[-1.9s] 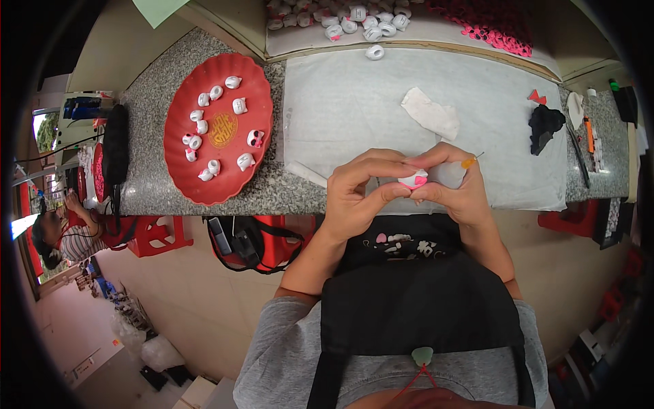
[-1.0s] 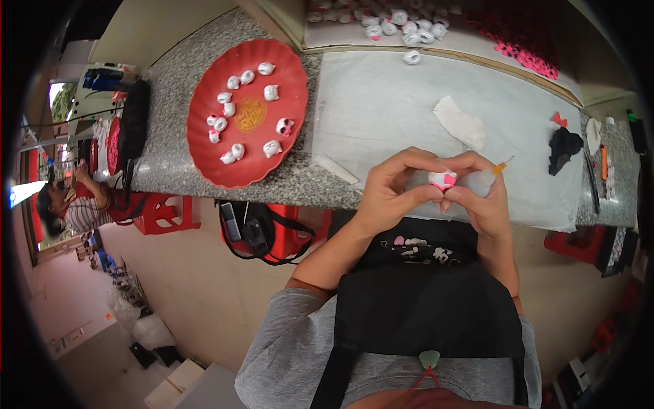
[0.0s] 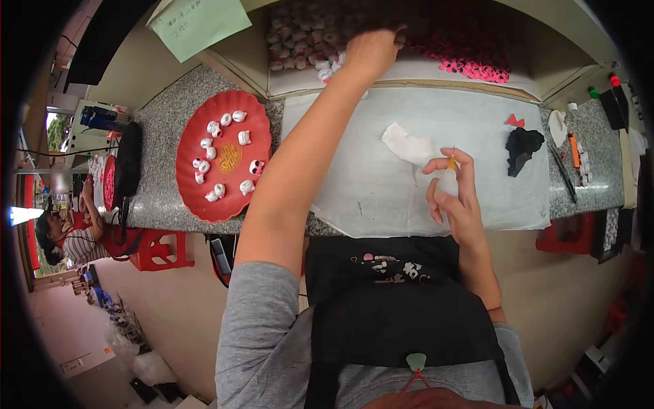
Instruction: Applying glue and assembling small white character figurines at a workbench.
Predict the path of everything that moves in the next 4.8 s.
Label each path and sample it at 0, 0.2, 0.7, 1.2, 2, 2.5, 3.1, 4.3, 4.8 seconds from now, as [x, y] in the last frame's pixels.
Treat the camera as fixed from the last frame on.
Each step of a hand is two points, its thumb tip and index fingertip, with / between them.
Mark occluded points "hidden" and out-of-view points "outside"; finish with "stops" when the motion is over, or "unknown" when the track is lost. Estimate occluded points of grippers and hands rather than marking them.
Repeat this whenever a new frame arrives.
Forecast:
translucent glue bottle with orange needle tip: [449, 183] [464, 191] [472, 182] [437, 231] [429, 232] [430, 232] [427, 233] [425, 41] [454, 62]
white cat figurine with pink bow: hidden hidden [372, 157] [367, 179] [371, 181] [371, 182] [374, 185] [327, 170] [341, 170]
left hand: [398, 47]/[397, 32] [397, 33]/[394, 21] [370, 166]/[367, 142] [369, 195]/[357, 164] [373, 196]/[361, 165] [371, 197]/[362, 165] [377, 201]/[367, 172] [333, 184]/[318, 158] [347, 184]/[334, 156]
right hand: [438, 197]/[444, 151] [462, 207]/[465, 170] [462, 195]/[472, 167] [412, 249]/[448, 223] [407, 247]/[439, 225] [407, 245]/[441, 226] [405, 244]/[438, 225] [423, 47]/[423, 37] [430, 73]/[433, 69]

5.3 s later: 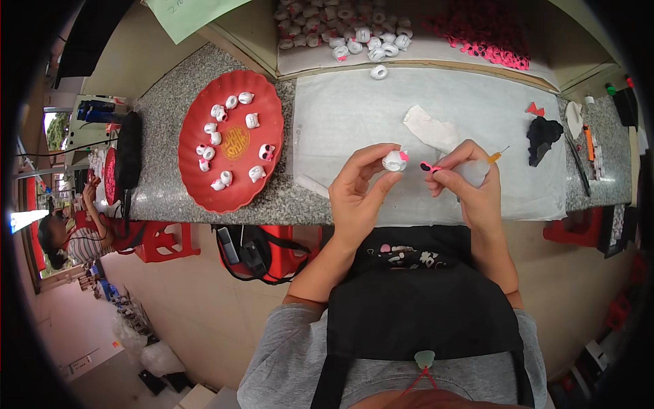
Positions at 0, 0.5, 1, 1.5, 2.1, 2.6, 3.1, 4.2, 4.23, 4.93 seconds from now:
translucent glue bottle with orange needle tip: [471, 172] [459, 176] [449, 183] [448, 189] [450, 185] [451, 178] [445, 176] [486, 168] [487, 166] [468, 219]
white cat figurine with pink bow: [394, 161] [407, 170] [404, 174] [413, 190] [415, 181] [411, 172] [408, 171] [219, 150] stops
plain white cat figurine: [378, 72] [378, 72] [378, 72] [378, 72] [378, 72] [378, 72] [378, 72] [385, 95] [388, 101] [396, 166]
tiny pink sunglasses: [429, 168] [412, 179] [408, 184] [413, 197] [413, 188] [412, 182] hidden hidden hidden hidden
left hand: [396, 177]/[385, 146] [403, 181]/[403, 158] [403, 189]/[400, 159] [403, 199]/[408, 178] [408, 193]/[409, 169] [404, 180]/[404, 161] [404, 183]/[399, 162] [387, 105]/[387, 86] [389, 114]/[388, 94] [400, 183]/[386, 151]
right hand: [438, 172]/[444, 167] [425, 183]/[431, 177] [417, 193]/[425, 167] [416, 202]/[417, 176] [420, 191]/[417, 166] [419, 183]/[413, 165] [416, 182]/[410, 164] [482, 178]/[482, 149] [484, 178]/[485, 150] [438, 238]/[482, 211]

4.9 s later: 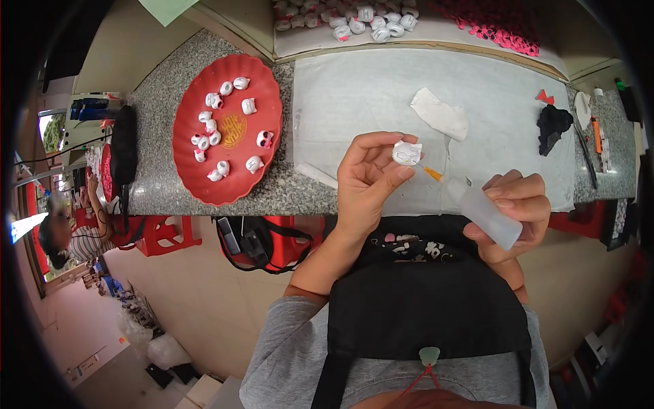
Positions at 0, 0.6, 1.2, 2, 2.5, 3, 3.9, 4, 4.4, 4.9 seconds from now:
translucent glue bottle with orange needle tip: [485, 213] [483, 214] [482, 215] [480, 216] [471, 215] [499, 158] [472, 25] [481, 84] [472, 152] [481, 172]
plain white cat figurine: [407, 152] [411, 156] [412, 157] [411, 157] [413, 157] [367, 134] [372, 134] [385, 136] [414, 153] [421, 155]
tiny pink sunglasses: hidden hidden hidden hidden hidden hidden [437, 28] [433, 84] [434, 142] [428, 172]
left hand: [411, 171]/[396, 136] [415, 174]/[401, 140] [415, 174]/[401, 139] [415, 175]/[404, 142] [415, 173]/[407, 147] [376, 150]/[356, 119] [377, 151]/[361, 120] [391, 154]/[376, 122] [420, 171]/[407, 137] [418, 168]/[417, 142]

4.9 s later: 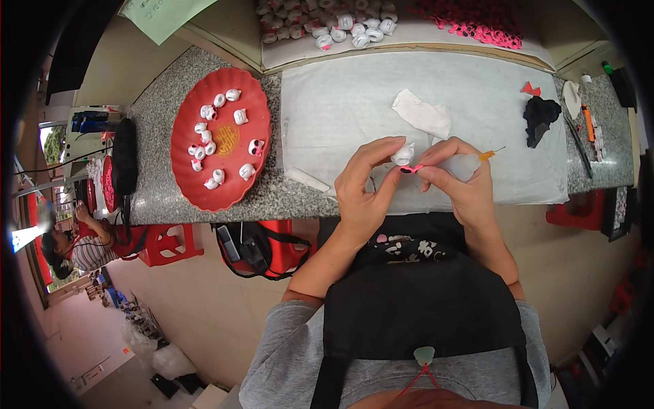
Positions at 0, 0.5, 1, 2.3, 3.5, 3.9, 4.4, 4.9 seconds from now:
translucent glue bottle with orange needle tip: [463, 167] [452, 169] [446, 176] [446, 177] [604, 180] [576, 165] [480, 164] [454, 200]
plain white cat figurine: [403, 154] [404, 160] [408, 172] [406, 174] hidden hidden hidden hidden
white cat figurine with pink bow: hidden hidden hidden hidden hidden [390, 68] [376, 148] [386, 152]
tiny pink sunglasses: [410, 170] [404, 169] [408, 181] [405, 183] hidden hidden hidden hidden
left hand: [401, 167]/[397, 142] [402, 176]/[394, 149] [399, 186]/[400, 164] [401, 184]/[399, 165] outside [398, 72]/[401, 57] [378, 164]/[366, 131] [388, 168]/[376, 134]
right hand: [425, 173]/[430, 166] [419, 175]/[427, 155] [411, 185]/[407, 156] [418, 186]/[411, 167] [598, 171]/[604, 169] [567, 165]/[573, 150] [466, 180]/[489, 148] [424, 221]/[465, 189]

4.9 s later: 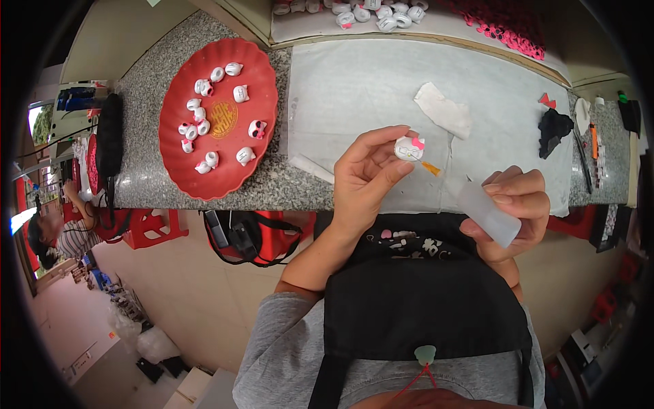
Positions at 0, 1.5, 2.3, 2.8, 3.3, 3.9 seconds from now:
translucent glue bottle with orange needle tip: [484, 211] [480, 216] [501, 121] outside [457, 13] [480, 131]
white cat figurine with pink bow: [410, 148] [415, 155] [357, 127] [361, 137] [377, 135] [393, 129]
left hand: [411, 166]/[400, 127] [416, 174]/[411, 139] [363, 144]/[347, 110] [365, 154]/[348, 118] [383, 154]/[369, 117] [398, 145]/[386, 112]
right hand: [449, 228]/[498, 202] [450, 231]/[496, 211] [494, 131]/[512, 115] [443, 4]/outside [453, 18]/[452, 6] [451, 129]/[452, 126]

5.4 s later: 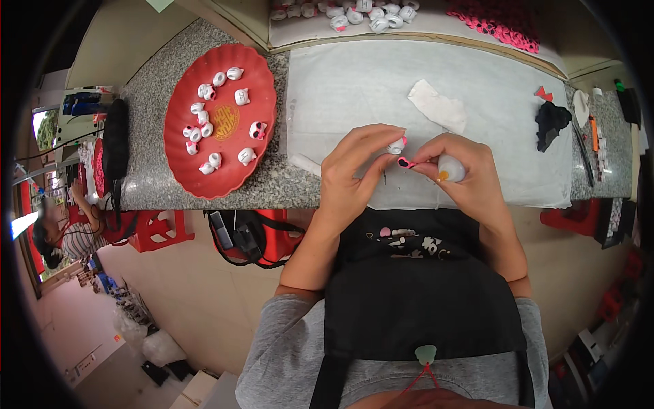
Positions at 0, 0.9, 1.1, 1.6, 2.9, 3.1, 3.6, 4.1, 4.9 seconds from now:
translucent glue bottle with orange needle tip: [451, 169] [449, 170] [451, 170] [454, 169] [479, 149] [493, 154] [525, 167] [488, 216] [488, 214]
white cat figurine with pink bow: [396, 145] [412, 167] [415, 169] [414, 162] [208, 101] stops
white cat figurine with pink bow: hidden hidden hidden hidden hidden hidden [404, 126] [409, 148] [413, 151]
tiny pink sunglasses: [406, 163] [413, 177] [414, 178] [414, 171] hidden hidden hidden hidden hidden
left hand: [387, 155]/[394, 133] [402, 180]/[403, 154] [407, 182]/[408, 160] [407, 178]/[405, 150] [415, 7]/[416, 3] outside [399, 140]/[393, 111] [408, 166]/[399, 130] [411, 168]/[402, 131]
right hand: [423, 167]/[425, 161] [412, 183]/[413, 153] [415, 185]/[417, 158] [423, 176]/[414, 149] [473, 162]/[476, 135] [490, 165]/[488, 137] [516, 177]/[536, 156] [458, 231]/[501, 211] [458, 227]/[502, 210]

